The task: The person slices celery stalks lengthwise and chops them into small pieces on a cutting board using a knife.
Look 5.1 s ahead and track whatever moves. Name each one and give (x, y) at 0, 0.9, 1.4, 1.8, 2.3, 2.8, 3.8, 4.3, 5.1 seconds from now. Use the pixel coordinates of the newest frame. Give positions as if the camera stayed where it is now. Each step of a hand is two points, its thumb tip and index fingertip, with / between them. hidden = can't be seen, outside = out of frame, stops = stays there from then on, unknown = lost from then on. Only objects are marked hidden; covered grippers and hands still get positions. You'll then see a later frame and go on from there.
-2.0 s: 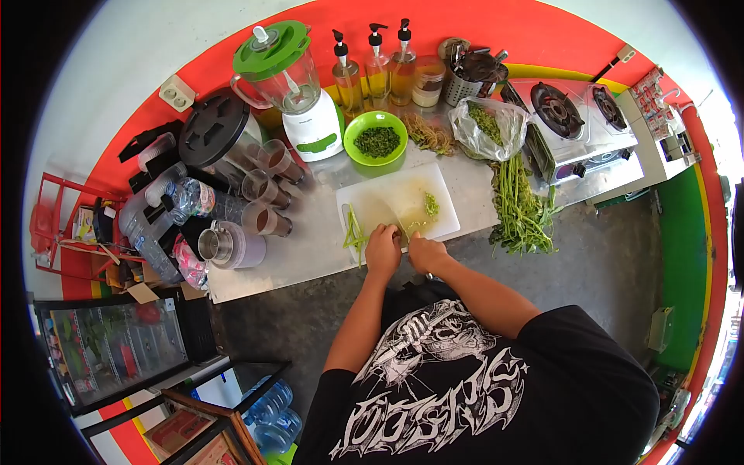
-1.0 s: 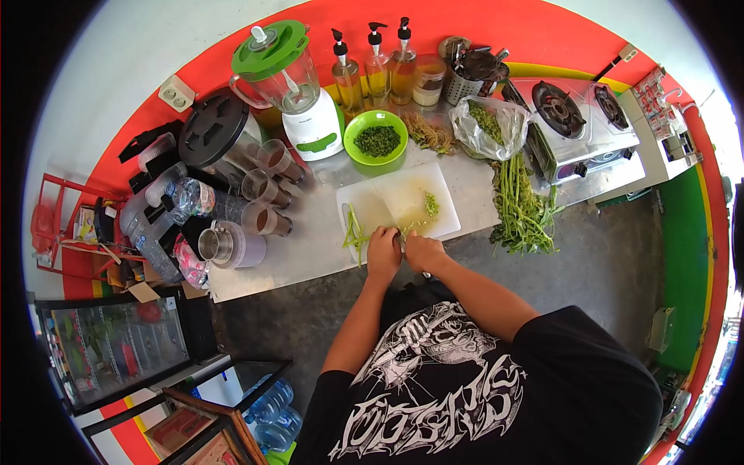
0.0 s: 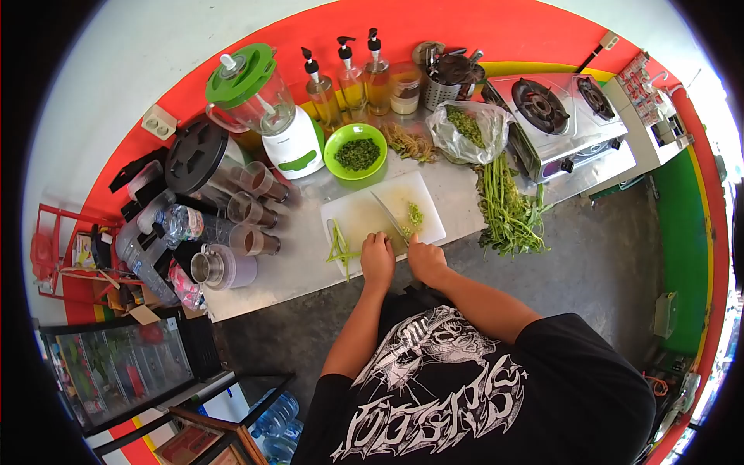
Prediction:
celery stalk: (342, 256) (342, 256) (342, 256) (342, 256) (342, 256) (342, 256) (356, 246) (367, 240) (391, 240)
left hand: (388, 242)/(386, 241) (393, 242)/(396, 237) (393, 239)/(395, 237) (394, 240)/(393, 237) (391, 240)/(390, 239) (389, 240)/(389, 239) (364, 251)/(364, 243) (365, 246)/(364, 243) (393, 243)/(396, 239)

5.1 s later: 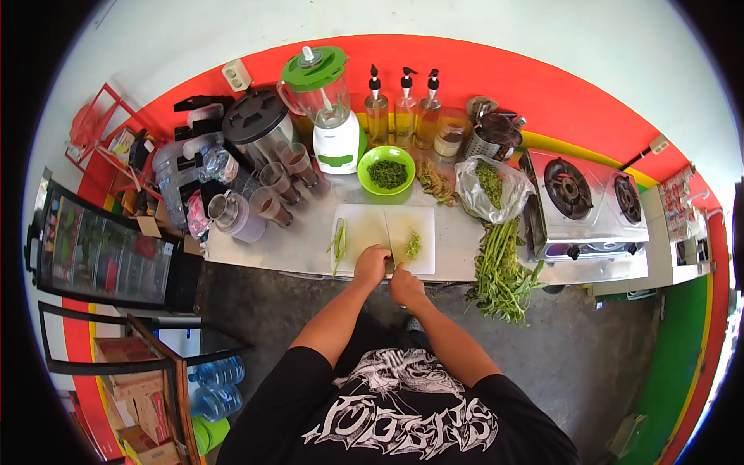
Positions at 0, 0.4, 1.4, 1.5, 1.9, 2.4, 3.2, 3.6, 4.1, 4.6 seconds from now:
left hand: (385, 260)/(389, 258) (383, 263)/(388, 261) (377, 261)/(381, 258) (377, 258)/(382, 254) (379, 259)/(382, 256) (380, 261)/(381, 257) (378, 258)/(380, 255) (378, 256)/(381, 255) (376, 260)/(375, 257) (369, 258)/(374, 256)

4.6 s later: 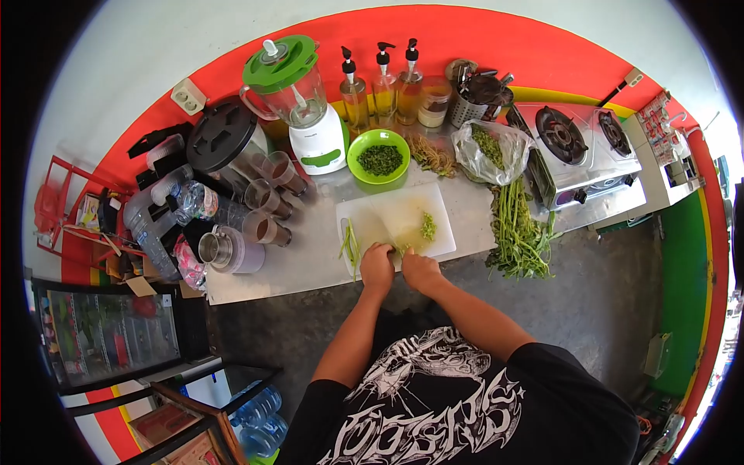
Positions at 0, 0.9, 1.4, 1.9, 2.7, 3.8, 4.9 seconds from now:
kitchen knife: (389, 237) (411, 236) (404, 236) (399, 232) (399, 239) (393, 236) (392, 238)
right hand: (409, 268)/(412, 259) (425, 267)/(429, 256) (419, 272)/(426, 260) (419, 265)/(424, 256) (419, 269)/(422, 261) (412, 265)/(414, 255) (413, 272)/(415, 262)

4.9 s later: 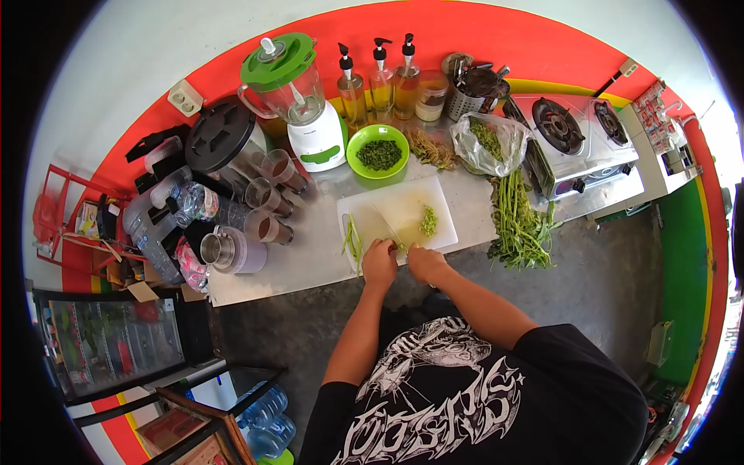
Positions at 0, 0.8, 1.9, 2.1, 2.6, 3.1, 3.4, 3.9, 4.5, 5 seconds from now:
kitchen knife: (394, 232) (391, 232) (388, 241) (386, 235) (387, 241) (384, 240) (383, 240) (382, 240) (388, 244) (423, 227)
right hand: (416, 265)/(418, 255) (413, 265)/(414, 252) (410, 272)/(412, 260) (409, 268)/(411, 256) (406, 269)/(409, 258) (409, 273)/(410, 262) (409, 274)/(410, 262) (404, 271)/(407, 260) (405, 275)/(410, 265) (438, 256)/(441, 247)

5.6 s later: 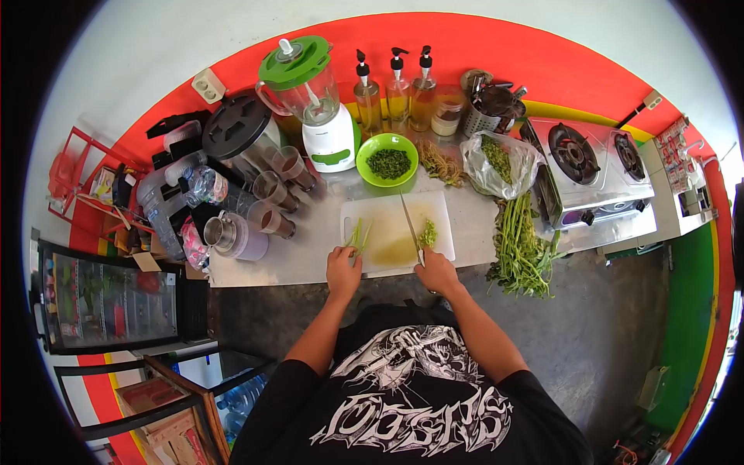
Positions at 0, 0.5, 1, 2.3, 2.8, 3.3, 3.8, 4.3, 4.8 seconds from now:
kitchen knife: (412, 231) (405, 234) (406, 238) (408, 236) (403, 242) (403, 238) (399, 236) stops
celery stalk: (362, 242) (382, 248) (379, 252) (388, 252) stops
left hand: (358, 258)/(353, 251) (371, 252)/(371, 249) (364, 258)/(363, 255) (372, 259)/(374, 255) (372, 260)/(372, 256) (373, 256)/(376, 251) (375, 255)/(388, 251) (371, 256)/(387, 248) (368, 259)/(386, 248)
right hand: (419, 266)/(427, 255) (412, 271)/(419, 263) (410, 275)/(420, 265) (421, 274)/(428, 261) (417, 276)/(422, 267) (418, 278)/(421, 263) (413, 269)/(416, 262) (409, 271)/(414, 262) (405, 267)/(411, 259)

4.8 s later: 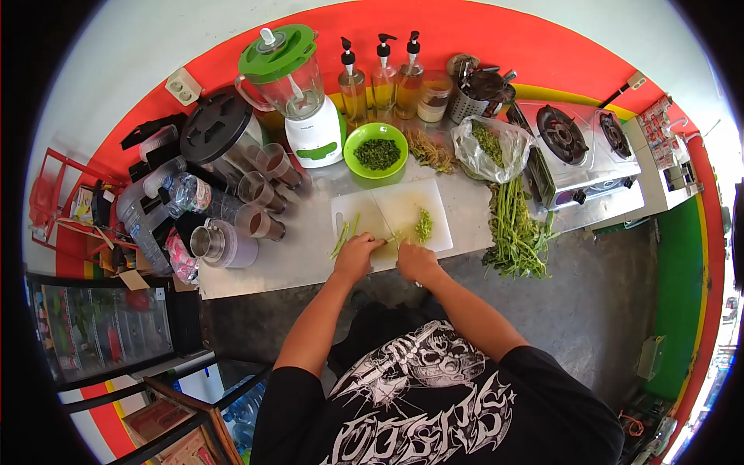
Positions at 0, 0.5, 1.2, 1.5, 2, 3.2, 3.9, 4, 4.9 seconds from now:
kitchen knife: (389, 228) (382, 225) (384, 229) (383, 231) (381, 239) (403, 235) (399, 230) (399, 231) (395, 234)
celery stalk: (382, 242) (381, 243) (379, 246) (378, 248) (380, 249) (400, 248) (398, 249) stops
left hand: (365, 254)/(383, 242) (366, 255)/(383, 245) (368, 253)/(378, 247) (368, 254)/(378, 248) (371, 256)/(379, 251) (394, 253)/(398, 250) (390, 254)/(396, 252) stops
right hand: (404, 259)/(408, 251) (397, 264)/(403, 253) (394, 264)/(405, 253) (396, 266)/(404, 257) (394, 272)/(402, 261) (419, 272)/(423, 264) (410, 265)/(419, 255) (411, 268)/(420, 259) (409, 272)/(415, 260)

